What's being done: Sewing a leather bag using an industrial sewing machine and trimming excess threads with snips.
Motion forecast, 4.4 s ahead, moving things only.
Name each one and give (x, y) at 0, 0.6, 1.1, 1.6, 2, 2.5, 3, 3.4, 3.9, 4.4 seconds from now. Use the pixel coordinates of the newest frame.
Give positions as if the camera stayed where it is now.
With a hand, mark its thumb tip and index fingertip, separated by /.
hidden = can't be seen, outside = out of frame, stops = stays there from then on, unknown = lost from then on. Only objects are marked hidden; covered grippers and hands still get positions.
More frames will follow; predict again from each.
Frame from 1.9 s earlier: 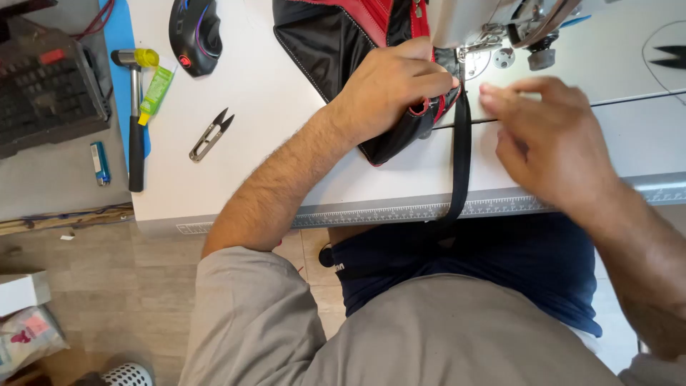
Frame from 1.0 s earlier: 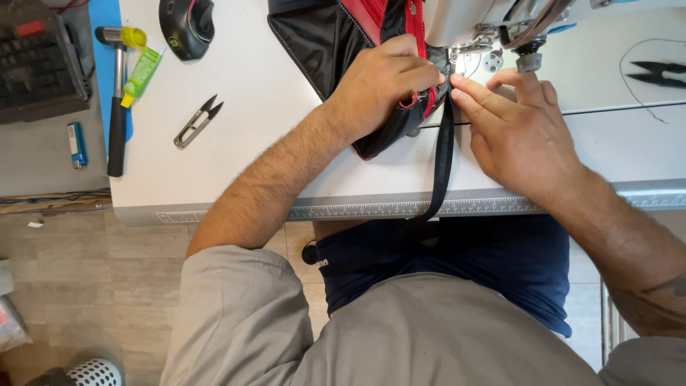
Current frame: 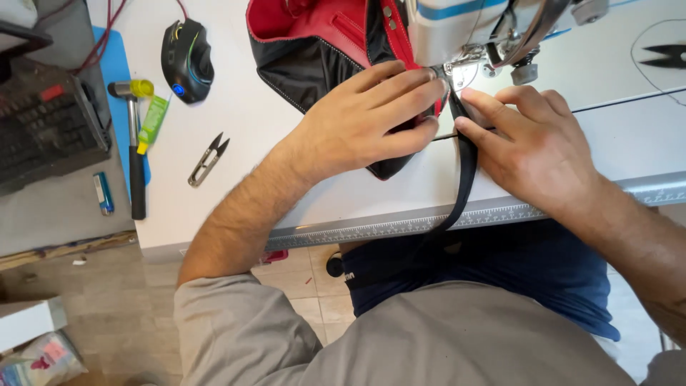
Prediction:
black leather bag with red lining: (334, 62) (327, 51) (335, 64) (333, 68) (332, 69) (336, 71) (332, 72) (329, 81) (333, 91) (330, 89)
long black binding tape: (467, 169) (454, 182) (452, 187) (448, 184) (450, 170) (440, 176) (439, 177) (431, 176) (453, 176) (455, 187)
left hand: (430, 110)/(425, 122) (406, 97)/(401, 112) (389, 106)/(430, 100) (390, 112)/(415, 119) (392, 115)/(419, 118) (402, 111)/(421, 113) (392, 111)/(419, 109) (396, 110)/(419, 107) (404, 108)/(432, 113) (395, 109)/(433, 107)
right hand: (476, 125)/(463, 124) (469, 167)/(451, 154) (469, 172)/(448, 161) (461, 174)/(443, 161) (486, 156)/(471, 124) (480, 127)/(452, 112) (477, 129)/(451, 109) (474, 133)/(452, 102) (471, 134)/(464, 135) (469, 164)/(451, 156)

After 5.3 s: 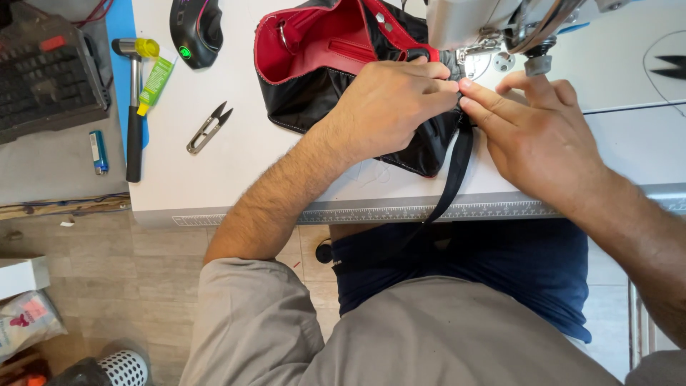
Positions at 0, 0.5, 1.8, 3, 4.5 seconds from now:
left hand: (413, 99)/(439, 101) (415, 92)/(435, 93) (441, 168)/(446, 111) (443, 109)/(442, 112) (442, 102)/(432, 115)
right hand: (489, 115)/(465, 102) (497, 114)/(462, 96) (462, 196)/(445, 180) (490, 129)/(484, 108) (490, 110)/(469, 105)

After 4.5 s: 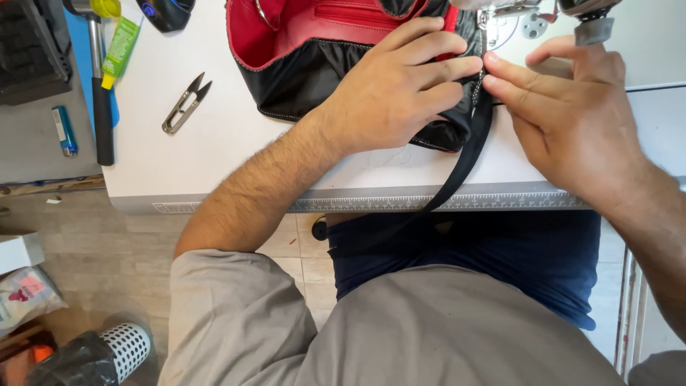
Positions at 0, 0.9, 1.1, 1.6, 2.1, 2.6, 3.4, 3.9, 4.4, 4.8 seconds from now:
black leather bag with red lining: (345, 51) (350, 58) (352, 60) (347, 61) (326, 77) (322, 89) (340, 84) (335, 77) (342, 72) (341, 74)
long black binding tape: (472, 150) (468, 158) (469, 156) (471, 151) (463, 154) (458, 157) (478, 168) (469, 171) (476, 155) (477, 151)
left hand: (455, 81)/(442, 96) (444, 106)/(460, 75) (448, 112)/(459, 77) (449, 112)/(466, 65) (447, 81)/(458, 72) (439, 85)/(448, 93) (463, 79)/(462, 85) (467, 91)/(462, 94) (462, 86)/(462, 92) (470, 84)/(469, 86)
right hand: (509, 88)/(485, 82) (512, 85)/(488, 73) (513, 84)/(487, 69) (518, 83)/(488, 64) (513, 82)/(488, 55) (492, 109)/(487, 106) (493, 150)/(485, 153) (482, 153)/(481, 159) (516, 92)/(492, 81) (519, 94)/(492, 73)

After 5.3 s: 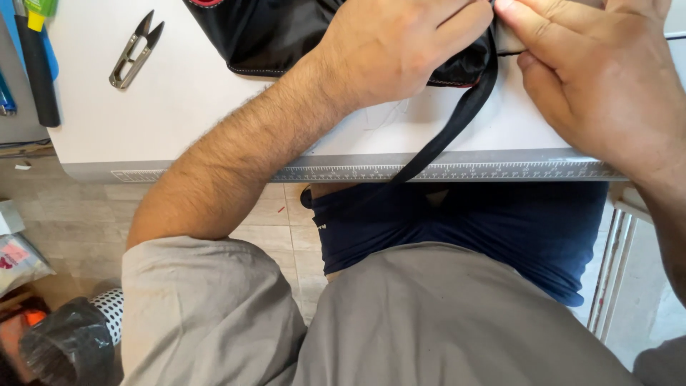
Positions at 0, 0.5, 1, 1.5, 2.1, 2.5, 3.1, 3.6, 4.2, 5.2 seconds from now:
black leather bag with red lining: (311, 21) (313, 16) (309, 13) (293, 18) (316, 13) (323, 6) outside outside outside outside
long black binding tape: (461, 116) (441, 118) (457, 121) (465, 118) (495, 116) (528, 121) (493, 113) (486, 115) (478, 111) (478, 112)
left hand: (459, 17)/(458, 27) (460, 5)/outside (457, 39)/(488, 8) (456, 44)/(452, 26) (483, 12)/(456, 12) (503, 13)/(471, 7) (492, 1)/(471, 29) (470, 1)/(459, 32) (450, 4)/(459, 21) (461, 4)/(464, 6)
right hand: (529, 46)/(497, 2) (537, 26)/(522, 8) (502, 27)/(509, 33) (519, 28)/(519, 47) (519, 64)/(536, 69) (553, 99)/(528, 92) (515, 132)/(495, 122) (537, 41)/(494, 16) (541, 30)/(504, 10) (540, 35)/outside

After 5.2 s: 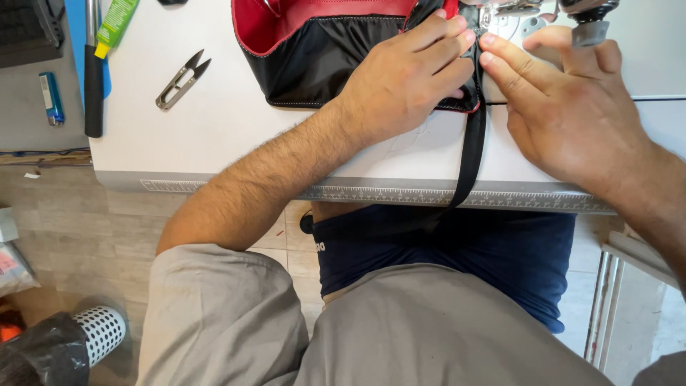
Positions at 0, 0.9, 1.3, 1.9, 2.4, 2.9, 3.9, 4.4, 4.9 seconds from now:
black leather bag with red lining: (349, 39) (346, 44) (350, 41) (355, 34) (356, 27) (355, 31) (351, 36) (350, 34) (350, 23)
left hand: (460, 61)/(462, 63) (469, 74)/(460, 59) (471, 56)/(464, 64) (486, 64)/(471, 67) (472, 56)/(464, 67) (473, 54)/(476, 52) (472, 48)/(472, 46) (480, 65)/(476, 36) (476, 45)/(478, 50)
right hand: (522, 88)/(487, 55) (513, 86)/(496, 73) (490, 140)/(483, 127) (491, 149)/(484, 141) (509, 89)/(487, 71) (518, 82)/(487, 74) (524, 79)/(490, 59) (506, 98)/(495, 96) (494, 151)/(482, 139)

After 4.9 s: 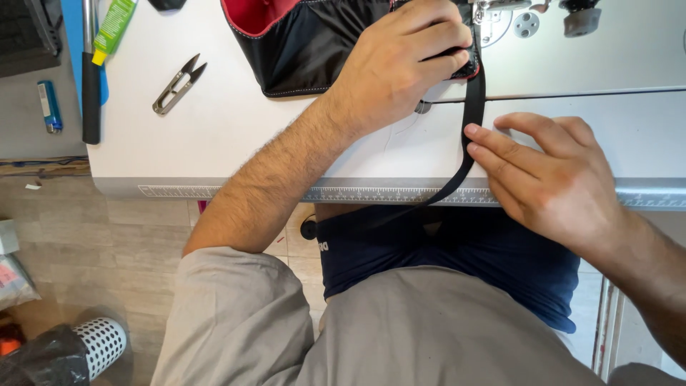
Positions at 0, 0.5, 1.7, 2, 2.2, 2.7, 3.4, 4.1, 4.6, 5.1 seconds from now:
black leather bag with red lining: (339, 32) (339, 14) (341, 14) (340, 10) (332, 14) (328, 11) outside (309, 45) stops
long black binding tape: (472, 139) (468, 134) (458, 144) (456, 142) (440, 141) (417, 147) (472, 116) (453, 198) (436, 268) outside
left hand: (462, 50)/(464, 56) (465, 47)/(454, 61) (465, 64)/(460, 61) (460, 58)/(452, 61) (453, 47)/(442, 54) (450, 31)/(438, 38) (451, 151)/(458, 142) (426, 336)/(423, 325) unknown
right hand: (485, 153)/(472, 142) (494, 117)/(476, 104) (514, 101)/(477, 83) (506, 97)/(479, 79) (502, 90)/(475, 74) (508, 81)/(474, 61) (510, 91)/(487, 73) (495, 154)/(497, 145) unknown

